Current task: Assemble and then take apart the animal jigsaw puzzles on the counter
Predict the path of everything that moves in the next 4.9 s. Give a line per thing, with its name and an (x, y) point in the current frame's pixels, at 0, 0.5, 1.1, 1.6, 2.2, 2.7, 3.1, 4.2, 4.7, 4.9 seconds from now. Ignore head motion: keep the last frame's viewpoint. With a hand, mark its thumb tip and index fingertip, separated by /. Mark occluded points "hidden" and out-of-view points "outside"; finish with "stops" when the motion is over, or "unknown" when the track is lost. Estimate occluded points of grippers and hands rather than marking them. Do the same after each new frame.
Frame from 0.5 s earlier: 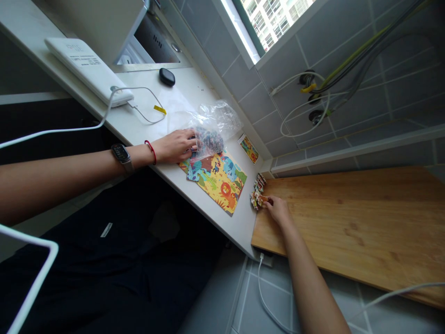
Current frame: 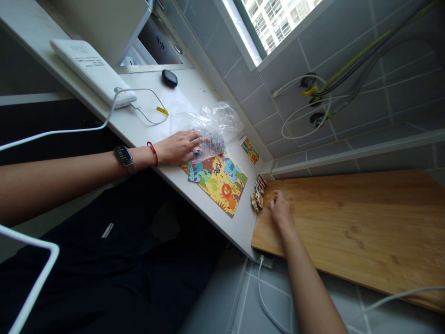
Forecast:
orange-topped bunch of puzzle pieces: hidden hidden hidden hidden hidden (260, 194) (261, 196) (227, 194) (191, 144) (201, 137)
left hand: (194, 152)/(209, 141) (193, 151)/(208, 139) (193, 151)/(208, 139) (193, 151)/(207, 140) (194, 151)/(207, 140) (193, 151)/(208, 139) (193, 151)/(207, 140) (199, 167)/(217, 155) (193, 184)/(208, 172) (195, 181)/(209, 171)
right hand: (272, 200)/(271, 194) (261, 202)/(259, 203) (268, 200)/(265, 201) (260, 200)/(260, 198) (267, 197)/(263, 196) (259, 196)/(263, 190) (257, 201)/(260, 189) (227, 176)/(224, 188) (192, 143)/(195, 142) (198, 147)/(208, 139)

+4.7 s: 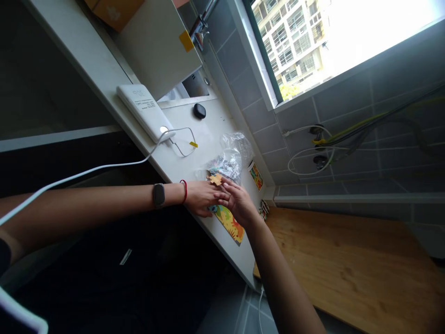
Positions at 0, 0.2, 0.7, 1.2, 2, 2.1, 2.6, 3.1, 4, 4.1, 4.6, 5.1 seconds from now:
clear plastic bag of puzzle pieces: (225, 168) (225, 168) (230, 168) (228, 168) (228, 167) (227, 167) (228, 169) (240, 180) (248, 173) (254, 176) stops
orange-topped bunch of puzzle pieces: (216, 179) (225, 172) (225, 172) hidden hidden hidden hidden hidden hidden hidden hidden hidden
dark purple and red bunch of puzzle pieces: (221, 194) (221, 194) (221, 194) (221, 194) (221, 194) (221, 194) (221, 194) (221, 194) (221, 186) (220, 189) (213, 191) (210, 188)
left hand: (212, 215)/(226, 204) (213, 212)/(227, 203) (216, 194)/(228, 189) (217, 189)/(226, 178) (215, 169)/(221, 156) (216, 167)/(219, 154) (216, 173)/(223, 160) (226, 208)/(234, 199) (226, 178)/(227, 164) (225, 181)/(227, 167) (226, 192)/(230, 172) (221, 188)/(226, 170)
right hand: (223, 184)/(221, 179) (226, 186)/(232, 175) (229, 184)/(237, 165) (237, 199)/(232, 192) (207, 210)/(210, 198) (207, 211)/(210, 199) (224, 207)/(220, 205) (236, 198)/(236, 193) (250, 195)/(246, 195) (251, 196)/(244, 199) stops

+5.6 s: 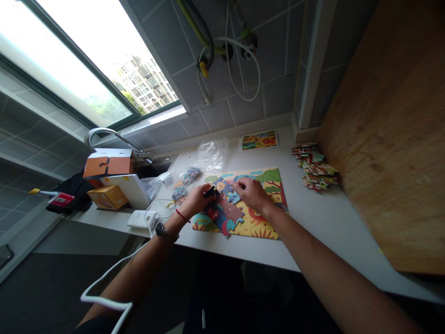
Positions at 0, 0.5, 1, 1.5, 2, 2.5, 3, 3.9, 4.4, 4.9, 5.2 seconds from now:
dark purple and red bunch of puzzle pieces: (220, 207) (212, 198) (207, 184) (217, 165) (235, 170) (242, 173) (244, 173) (244, 182) (248, 180) stops
left hand: (215, 198)/(211, 197) (208, 189)/(202, 190) (204, 175)/(198, 175) (219, 160)/(214, 158) (238, 160)/(233, 162) (240, 158)/(235, 167) (245, 160)/(240, 170) (231, 170)/(240, 168) (223, 193)/(225, 176) (222, 192)/(225, 180) (223, 193)/(219, 184)
right hand: (232, 183)/(239, 193) (232, 184)/(237, 194) (232, 182)/(233, 187) (243, 166)/(234, 167) (246, 165)/(240, 168) (247, 163)/(246, 168) (250, 163)/(241, 169) (235, 174)/(235, 174) (244, 166)/(246, 168) (244, 167)/(246, 168) (248, 166)/(249, 167)

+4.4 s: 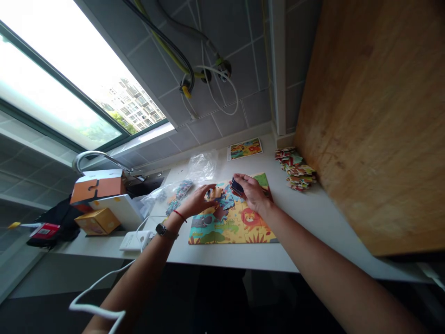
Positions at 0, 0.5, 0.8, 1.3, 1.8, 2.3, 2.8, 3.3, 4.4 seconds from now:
puzzle section with orange patch: (217, 194) (217, 194) (213, 194) (215, 196) (214, 197) (212, 190) (231, 191) (235, 190) hidden
left hand: (216, 203)/(217, 186) (215, 202)/(217, 190) (216, 203)/(212, 194) (218, 202)/(213, 197) (213, 202)/(212, 197) (217, 187)/(214, 186) (236, 187)/(231, 183) (237, 188)/(232, 183) (225, 201)/(238, 192)

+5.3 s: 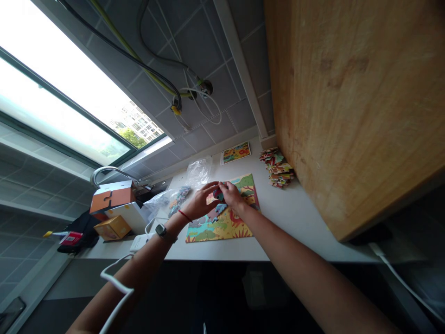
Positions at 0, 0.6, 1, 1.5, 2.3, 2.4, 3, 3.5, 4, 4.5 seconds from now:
dark purple and red bunch of puzzle pieces: (219, 194) (222, 187) (220, 191) (221, 192) (226, 187) (226, 186) (231, 203) (231, 204) (234, 212) (237, 216)
light blue puzzle section: (218, 210) (218, 210) (218, 210) (218, 210) hidden hidden hidden hidden hidden (205, 215)
left hand: (218, 200)/(223, 185) (220, 195)/(217, 179) (220, 218)/(218, 199) (212, 211)/(216, 205) (226, 223)/(227, 218) (227, 222)/(226, 219) (224, 220)/(222, 215) (224, 218)/(224, 214) (216, 221)/(213, 208) (208, 216)/(207, 205)
right hand: (216, 182)/(218, 186) (213, 188)/(213, 179) (219, 193)/(215, 191) (218, 194)/(217, 191) (216, 187)/(227, 181) (215, 187)/(227, 182) (220, 203)/(232, 195) (222, 203)/(230, 198) (226, 213)/(230, 204) (228, 218)/(233, 208)

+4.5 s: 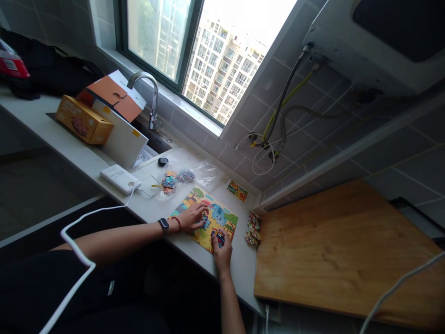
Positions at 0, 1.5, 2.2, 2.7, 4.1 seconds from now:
light blue puzzle section: (205, 220) (204, 219) (195, 221) (193, 216) (208, 231)
left hand: (204, 221)/(209, 213) (200, 221)/(206, 219) (192, 226)/(200, 220) (188, 224)/(198, 213) (208, 236)/(216, 230)

